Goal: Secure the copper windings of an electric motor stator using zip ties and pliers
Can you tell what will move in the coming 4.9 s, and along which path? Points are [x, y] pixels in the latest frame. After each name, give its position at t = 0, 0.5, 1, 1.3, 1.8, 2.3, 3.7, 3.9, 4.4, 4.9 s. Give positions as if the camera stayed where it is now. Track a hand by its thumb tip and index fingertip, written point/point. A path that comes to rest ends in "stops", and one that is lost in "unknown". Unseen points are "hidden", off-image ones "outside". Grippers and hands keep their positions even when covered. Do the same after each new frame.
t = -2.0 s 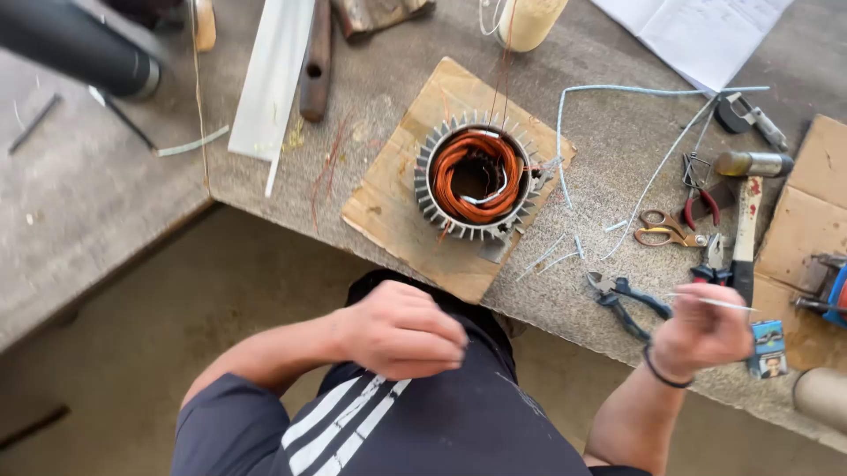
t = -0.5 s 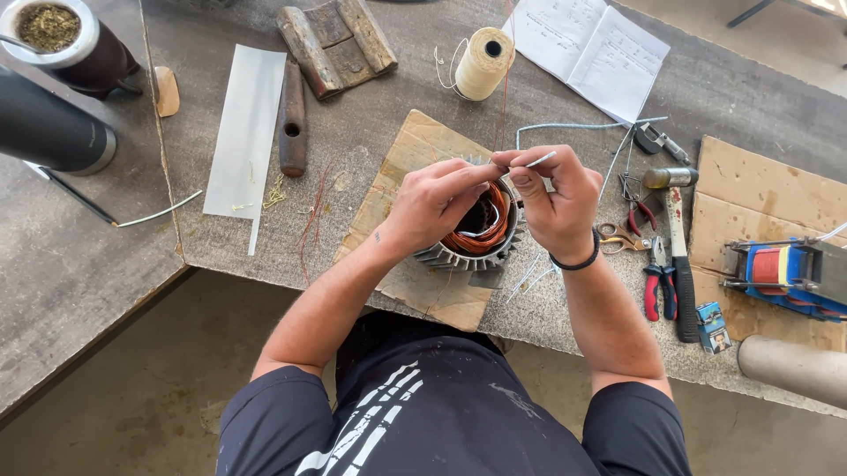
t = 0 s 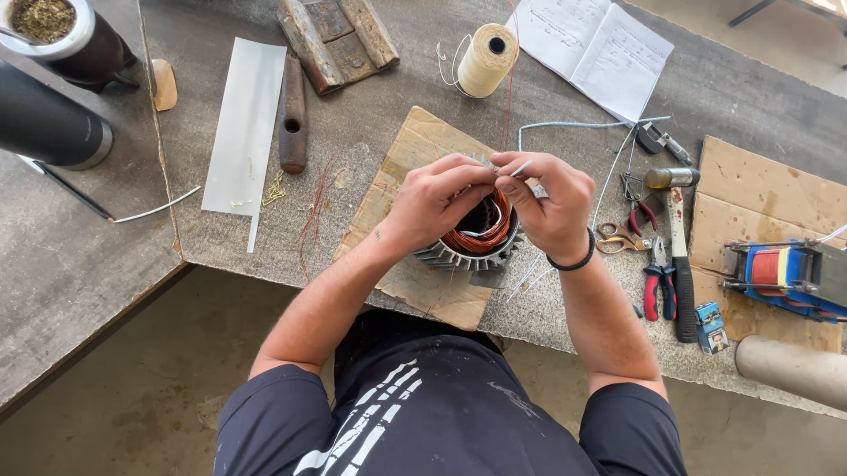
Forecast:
thin white insulating sleeve: [517, 171] [514, 190] [499, 186] [514, 191] [502, 196] [528, 210] [470, 183] [473, 185] [472, 189] hidden
left hand: [490, 186]/[502, 177] [487, 190]/[492, 180] [479, 193]/[484, 177] [473, 192]/[486, 173] [480, 198]/[479, 189] [470, 200]/[477, 194] [474, 186]/[476, 180] [478, 189]/[479, 182] [476, 192]/[470, 188] [477, 194]/[469, 192]
right hand: [497, 174]/[505, 172] [496, 189]/[498, 183] [482, 186]/[483, 181] [489, 191]/[489, 185] [481, 195]/[482, 191] [493, 203]/[492, 196] [470, 189]/[476, 188] [468, 197]/[478, 185] [468, 193]/[474, 188] [479, 192]/[473, 187]

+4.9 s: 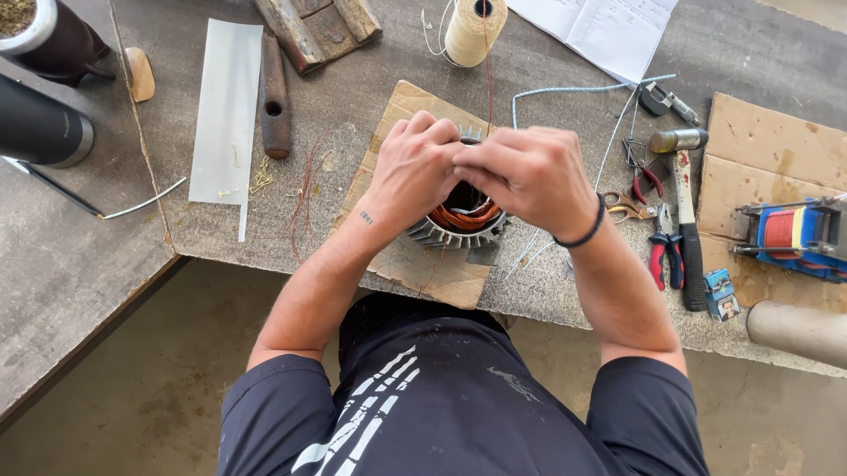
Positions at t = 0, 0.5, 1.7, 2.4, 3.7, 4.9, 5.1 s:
short pale blue insulating sleeve: hidden hidden [559, 237] [554, 172] [475, 151] [480, 152] [484, 144]
left hand: [465, 168]/[457, 166] [467, 163]/[463, 157] [485, 197]/[495, 197] [475, 162]/[482, 154] [469, 164]/[473, 145] [465, 163]/[466, 158] [463, 164]/[465, 158]
right hand: [462, 165]/[455, 160] [467, 151]/[479, 152] [570, 230]/[568, 224] [550, 170]/[561, 144] [474, 148]/[478, 140] stops

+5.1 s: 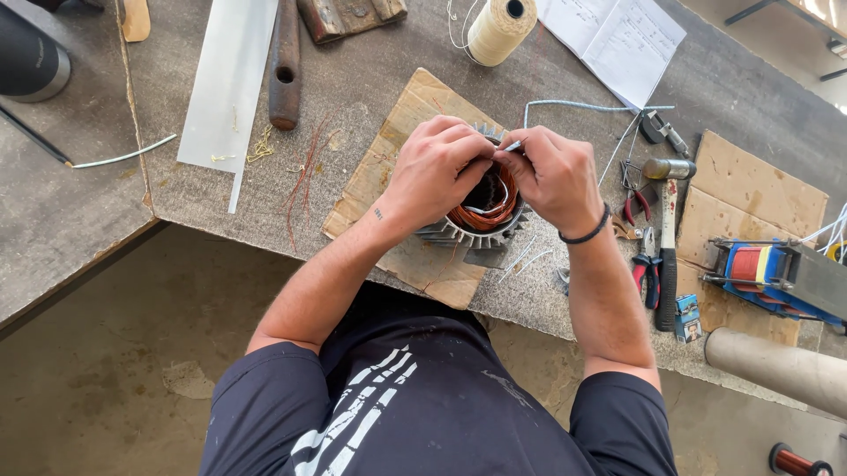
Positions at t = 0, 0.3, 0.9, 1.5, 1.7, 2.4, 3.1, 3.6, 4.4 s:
short pale blue insulating sleeve: [512, 147] [493, 156] [492, 159] stops
thin white insulating sleeve: [535, 260] [535, 260] [535, 260] [535, 260] [535, 260] [536, 259] [481, 319] [513, 326] [589, 162]
left hand: [485, 163]/[488, 158] [484, 166]/[488, 158] [491, 167]/[488, 163] [494, 169]/[500, 155] [461, 192]/[470, 195] [496, 328]/[499, 324] [499, 322]/[507, 317] [504, 330]/[526, 312] [544, 184]/[557, 182]
right hand: [499, 149]/[503, 146] [485, 165]/[493, 150] [498, 158]/[500, 157] [646, 267]/[644, 272] [617, 294]/[618, 295] [550, 261]/[554, 254] [491, 323]/[489, 318] [503, 324]/[499, 321] [562, 168]/[565, 176]

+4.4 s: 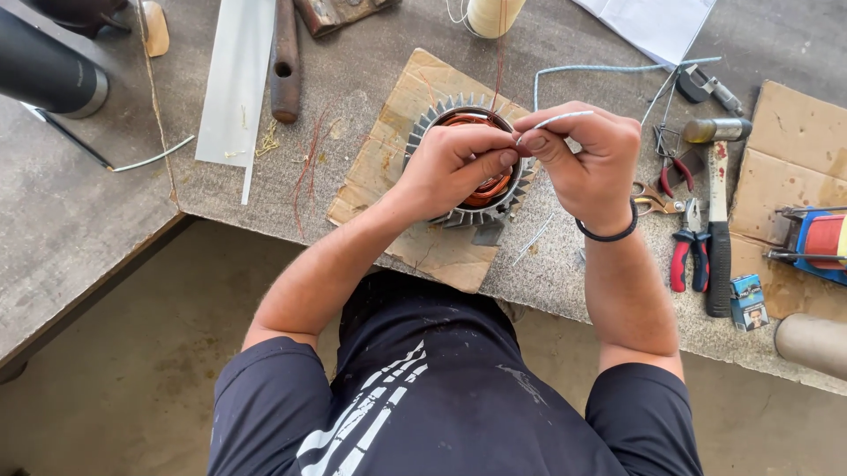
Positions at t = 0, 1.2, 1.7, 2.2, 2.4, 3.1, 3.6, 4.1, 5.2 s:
thin white insulating sleeve: [556, 119] [505, 154] hidden hidden hidden hidden [454, 202] [471, 191] hidden
left hand: [513, 149]/[528, 145] [479, 167]/[494, 157] [504, 169]/[520, 163] [491, 187]/[498, 183] [494, 193]/[503, 183] [483, 169]/[503, 159] [474, 183]/[486, 180] [484, 176]/[494, 172] [486, 171]/[470, 174]
right hand: [523, 128]/[533, 137] [493, 151]/[489, 149] [488, 170]/[495, 169] [487, 171]/[491, 173] [486, 166]/[492, 154] [489, 181]/[489, 185] [482, 187]/[477, 182] [484, 200]/[480, 194] [476, 159]/[482, 159]

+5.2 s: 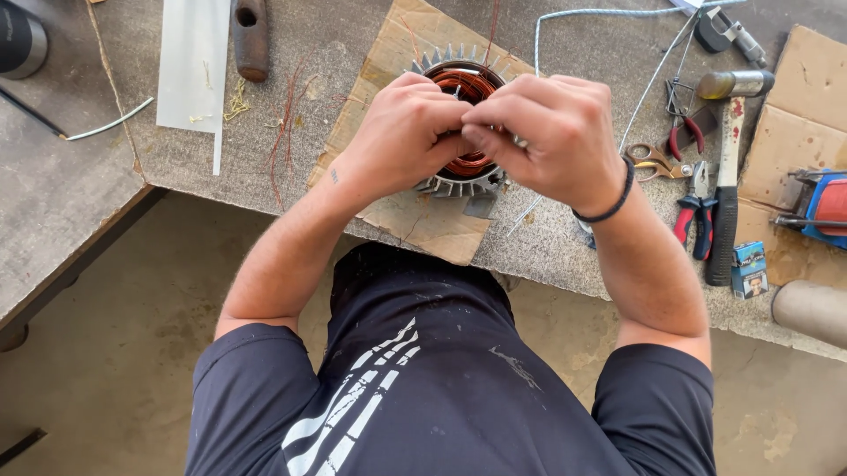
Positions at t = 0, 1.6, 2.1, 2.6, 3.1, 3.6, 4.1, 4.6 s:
left hand: [477, 135]/[459, 139] [474, 146]/[469, 154] [478, 148]/[474, 148] [231, 39]/[279, 22] [333, 97]/[381, 38] [422, 158]/[439, 137] [461, 120]/[474, 116] [466, 122]/[470, 122]
right hand: [464, 124]/[471, 123] [725, 155]/[651, 168] [641, 235]/[639, 249] [500, 242]/[527, 200] [490, 192]/[508, 158] [515, 155]/[521, 126] [459, 134]/[470, 129] [457, 133]/[480, 132]

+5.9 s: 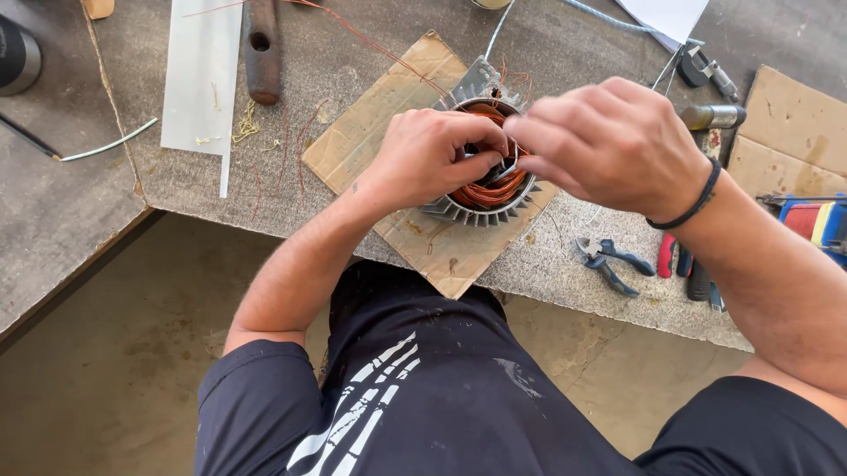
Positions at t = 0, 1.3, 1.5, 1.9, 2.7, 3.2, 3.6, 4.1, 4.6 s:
left hand: [495, 153]/[500, 149] [491, 155]/[494, 143] [498, 150]/[486, 152] [493, 150]/[496, 146] [488, 166]/[486, 158] [494, 163]/[480, 153] [486, 157]/[482, 163] [490, 156]/[486, 156] [478, 164]/[476, 163]
right hand: [514, 167]/[511, 127] [517, 126]/[493, 141] [511, 133]/[494, 138] [514, 138]/[515, 148] [497, 167]/[495, 139] [527, 164]/[525, 161] [555, 183]/[538, 136] [513, 147]/[498, 135] [521, 157]/[504, 144]

